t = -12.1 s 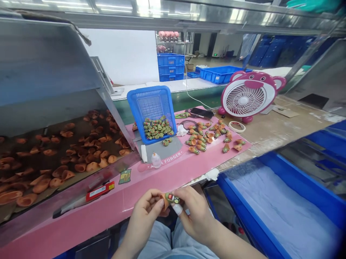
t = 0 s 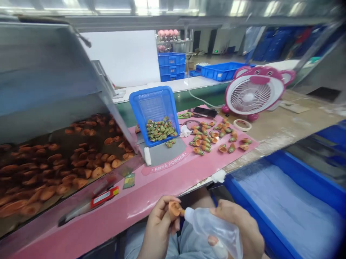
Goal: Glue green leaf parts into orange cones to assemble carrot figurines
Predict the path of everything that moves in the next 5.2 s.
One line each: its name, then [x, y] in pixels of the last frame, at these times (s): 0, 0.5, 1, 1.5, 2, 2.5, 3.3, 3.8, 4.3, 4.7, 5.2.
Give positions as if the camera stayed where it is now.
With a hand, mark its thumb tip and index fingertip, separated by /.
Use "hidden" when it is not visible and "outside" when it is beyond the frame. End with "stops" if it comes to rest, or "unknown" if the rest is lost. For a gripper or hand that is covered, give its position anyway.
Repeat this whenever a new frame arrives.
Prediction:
clear plastic glue bottle: [212, 227] [220, 234] [230, 241] [209, 239] [204, 235] [204, 234] [202, 235] [204, 236] [207, 233] [206, 231] [203, 232]

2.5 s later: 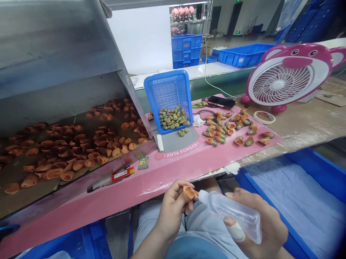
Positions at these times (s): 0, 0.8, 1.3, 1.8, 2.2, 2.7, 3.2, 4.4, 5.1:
clear plastic glue bottle: [230, 212] [227, 212] [229, 214] [230, 212] [229, 210] [227, 211] [224, 211] [182, 156] [180, 159]
hollow orange cone: [189, 193] [188, 192] [186, 190] [186, 189] [187, 190] [188, 192] [188, 192] [164, 163] [162, 178]
left hand: [191, 188]/[192, 188] [191, 188]/[192, 187] [189, 185]/[190, 185] [188, 184]/[189, 184] [189, 186]/[190, 186] [189, 188]/[191, 187] [190, 188]/[191, 187] [166, 165]/[164, 160] unknown
right hand: [227, 218]/[232, 199] [225, 219]/[228, 199] [227, 220]/[231, 202] [226, 216]/[231, 201] [224, 211]/[229, 198] [223, 212]/[227, 198] [221, 216]/[226, 201] [188, 168]/[184, 152] [182, 132]/[183, 130]

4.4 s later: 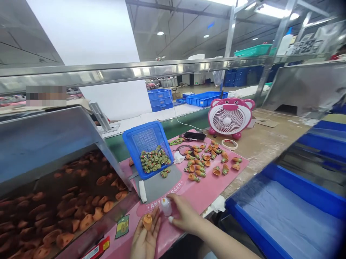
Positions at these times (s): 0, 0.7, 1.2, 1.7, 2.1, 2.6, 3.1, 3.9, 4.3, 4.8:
hollow orange cone: [148, 222] [144, 248] outside outside outside [166, 258] [164, 255] outside outside outside
green leaf part: [168, 170] [170, 175] [171, 185] [172, 257] [171, 257] [173, 257] [171, 249] outside outside outside
right hand: [176, 219]/[169, 199] [166, 174]/[168, 171] [172, 183]/[174, 182] outside/[170, 256] [183, 258]/[171, 256] [185, 258]/[171, 256] [188, 249]/[170, 245] outside unknown

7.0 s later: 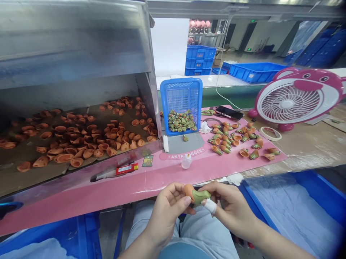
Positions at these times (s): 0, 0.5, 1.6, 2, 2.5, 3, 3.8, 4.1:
hollow orange cone: [188, 193] [193, 193] [194, 194] [197, 197] [197, 197] [196, 190] [202, 207] [199, 201]
green leaf part: [201, 197] [205, 203] [204, 203] [207, 205] [206, 203] [203, 196] [215, 215] [210, 208]
left hand: [191, 195]/[190, 193] [196, 204]/[193, 189] [191, 191]/[196, 189] [196, 194]/[202, 193] [197, 192]/[202, 195] [203, 198]/[201, 184] [204, 218]/[202, 194] [202, 208]/[198, 188]
right hand: [203, 201]/[201, 195] [210, 212]/[205, 201] [204, 216]/[203, 198] [206, 208]/[209, 205] [204, 204]/[210, 205] [203, 193]/[211, 199] [214, 220]/[214, 212] [208, 212]/[210, 207]

